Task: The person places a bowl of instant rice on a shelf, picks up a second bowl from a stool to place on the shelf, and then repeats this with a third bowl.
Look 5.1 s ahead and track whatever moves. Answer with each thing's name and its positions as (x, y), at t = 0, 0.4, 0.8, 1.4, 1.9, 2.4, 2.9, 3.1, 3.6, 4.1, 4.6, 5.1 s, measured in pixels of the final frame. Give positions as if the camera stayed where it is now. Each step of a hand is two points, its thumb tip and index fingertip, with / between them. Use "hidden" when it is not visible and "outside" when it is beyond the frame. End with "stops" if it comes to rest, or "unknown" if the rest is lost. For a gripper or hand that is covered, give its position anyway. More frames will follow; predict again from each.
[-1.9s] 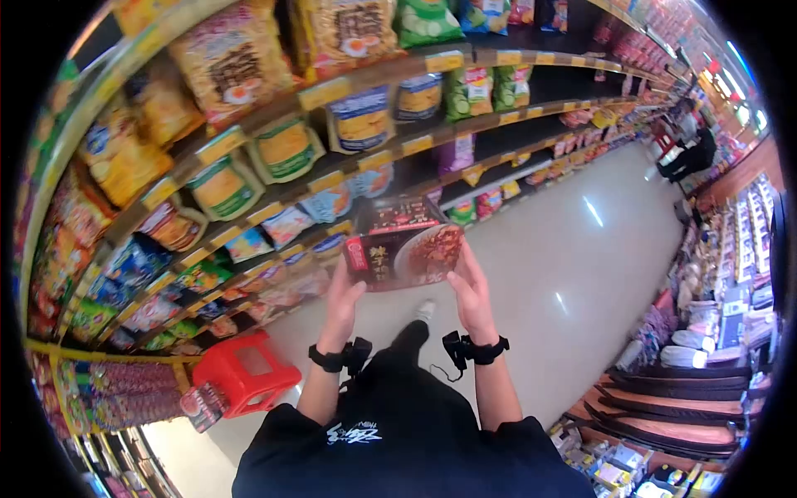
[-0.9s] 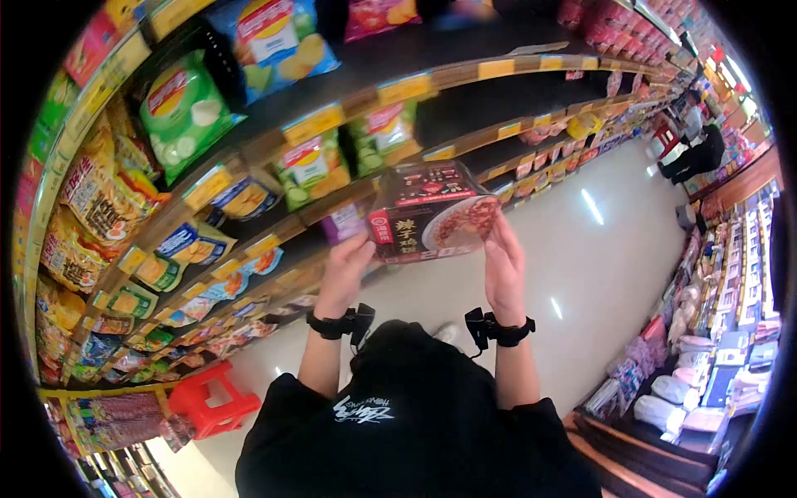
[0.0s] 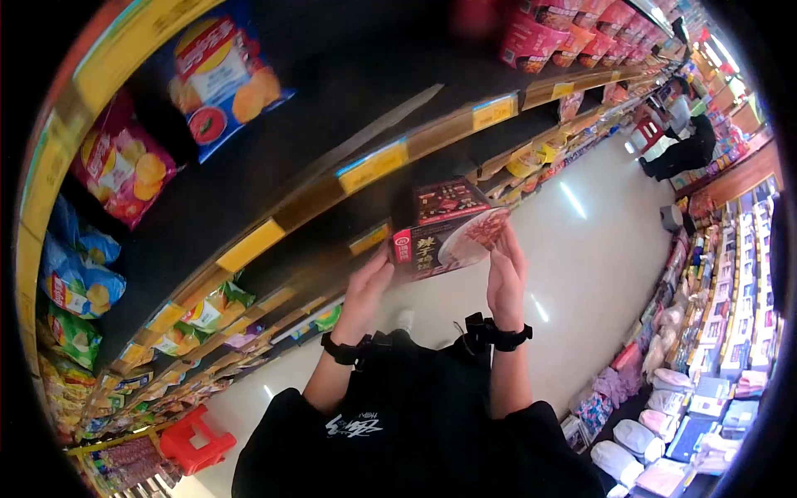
dark instant rice bowl (spicy chicken): (447, 230) (521, 177) (558, 134) (539, 115) (544, 112) (544, 112) (541, 114) (538, 111) (538, 111) (538, 111) hidden hidden
left hand: (390, 268)/(395, 246) (479, 209)/(474, 197) (550, 161)/(533, 135) (530, 120)/(514, 109) (538, 119)/(509, 108) (539, 118)/(512, 108) (536, 119)/(509, 106) (529, 130)/(512, 117) (522, 238)/(508, 231) (458, 428)/(464, 409) (435, 485)/(447, 471) outside
right hand: (491, 255)/(502, 219) (555, 193)/(556, 167) (575, 149)/(575, 128) (546, 108)/(548, 91) (553, 124)/(554, 103) (555, 127)/(554, 109) (551, 133)/(553, 116) (564, 134)/(560, 122) (551, 169)/(544, 158) (497, 276)/(484, 274) (382, 397)/(373, 401) (226, 436)/(223, 439)

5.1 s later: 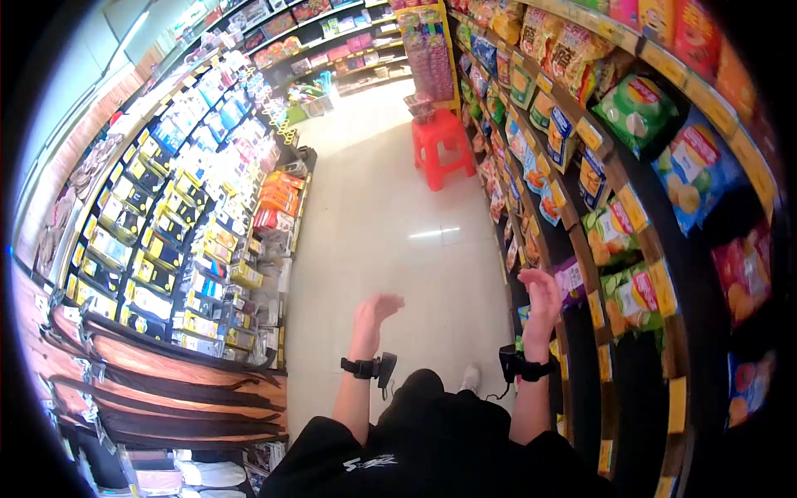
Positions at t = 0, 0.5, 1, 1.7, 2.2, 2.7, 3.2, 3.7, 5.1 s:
dark instant rice bowl (shredded pork): (418, 103) (418, 103) (418, 103) (418, 103) (418, 103) (418, 104) (418, 83) (432, 71) (516, 220)
left hand: (377, 297)/(393, 300) (345, 219)/(355, 219) (340, 155)/(347, 156) (357, 92)/(361, 94) (386, 88)/(389, 91) (399, 100)/(404, 105) (403, 77)/(405, 79) (417, 67)/(427, 62) (508, 181)/(539, 191)
right hand: (535, 282)/(530, 273) (474, 162)/(471, 159) (437, 97)/(434, 94) (423, 65)/(421, 64) (431, 75)/(432, 75) (426, 100)/(429, 103) (426, 80)/(430, 83) (429, 70)/(441, 71) (474, 219)/(487, 247)

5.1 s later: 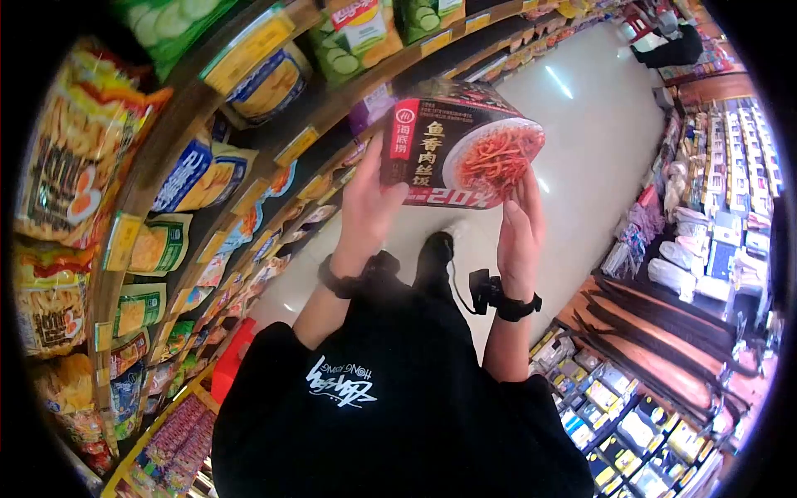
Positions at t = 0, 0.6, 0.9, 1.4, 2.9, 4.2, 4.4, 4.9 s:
dark instant rice bowl (shredded pork): (461, 147) (558, 50) (558, 13) outside hidden outside stops
left hand: (402, 189)/(386, 130) (512, 57)/(505, 48) (536, 26)/(527, 17) outside outside outside outside outside
right hand: (507, 203)/(524, 166) (602, 83)/(594, 60) (591, 33)/(583, 17) (602, 7)/outside outside outside stops

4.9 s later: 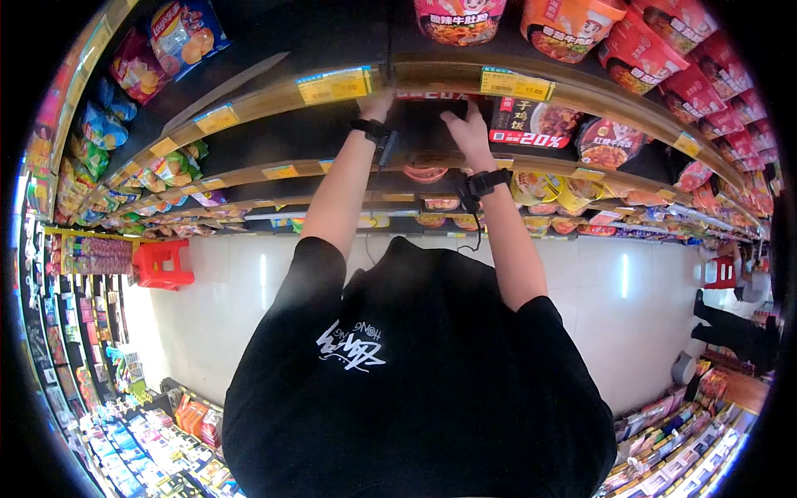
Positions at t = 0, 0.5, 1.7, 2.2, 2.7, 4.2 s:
dark instant rice bowl (shredded pork): (431, 96) (432, 95) (398, 101) (398, 101) hidden hidden
left hand: (398, 79)/(377, 68) (395, 82)/(377, 69) (212, 387)/(213, 378) (218, 434)/(222, 426) (162, 420)/(160, 417) (103, 315)/(103, 313)
right hand: (444, 113)/(464, 99) (447, 105)/(468, 94) (234, 345)/(230, 342) (199, 340)/(202, 347) (149, 325)/(145, 327) (97, 266)/(97, 267)

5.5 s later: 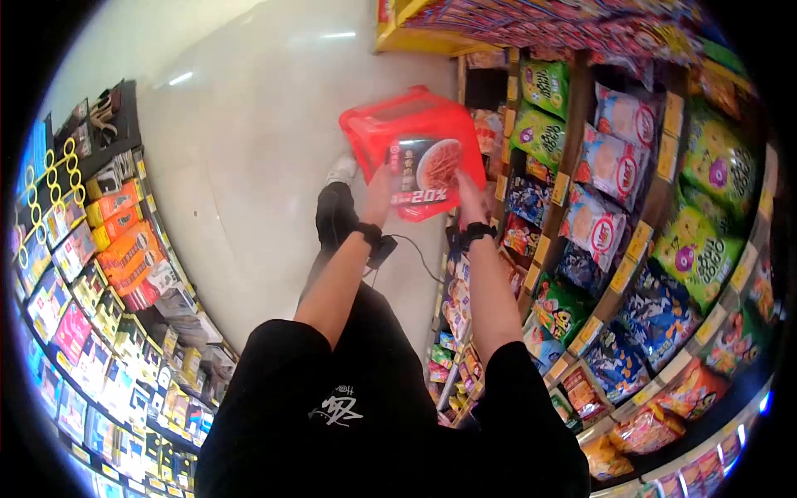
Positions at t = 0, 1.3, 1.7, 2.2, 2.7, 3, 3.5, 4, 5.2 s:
dark instant rice bowl (shredded pork): (423, 172) (485, 465) (493, 461) (494, 463) (473, 478) (462, 482) (458, 481) (459, 476) (463, 472)
left hand: (384, 165)/(391, 168) (481, 456)/(489, 456) (491, 455)/(497, 456) (496, 463)/(501, 463) (468, 474)/(474, 476) (457, 478)/(464, 479) (457, 478)/(461, 479) (457, 474)/(461, 474) (464, 471)/(467, 470)
right hand: (460, 172)/(458, 169) (461, 475)/(468, 471) (473, 471)/(478, 469) (475, 471)/(479, 467) (456, 485)/(461, 482) (446, 488)/(451, 486) (444, 486)/(446, 484) (446, 481)/(450, 479) (456, 475)/(460, 474)

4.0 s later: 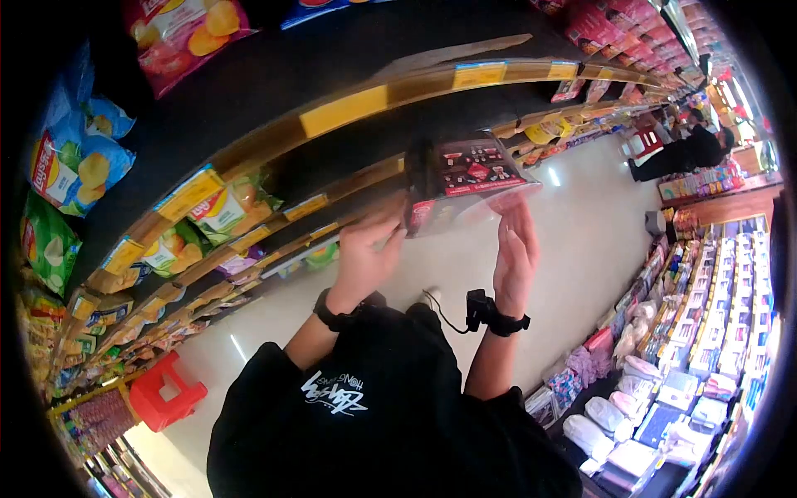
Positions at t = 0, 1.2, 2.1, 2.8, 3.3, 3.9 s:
dark instant rice bowl (shredded pork): (467, 178) (541, 97) (527, 92) stops
left hand: (401, 235)/(405, 210) (517, 109)/(512, 96) (503, 95)/(492, 85) (502, 91)/(490, 84) (509, 90)/(495, 81) (500, 92)/(484, 80)
right hand: (509, 235)/(521, 201) (569, 114)/(563, 97) (549, 109)/(548, 92) (565, 107)/(561, 97) stops

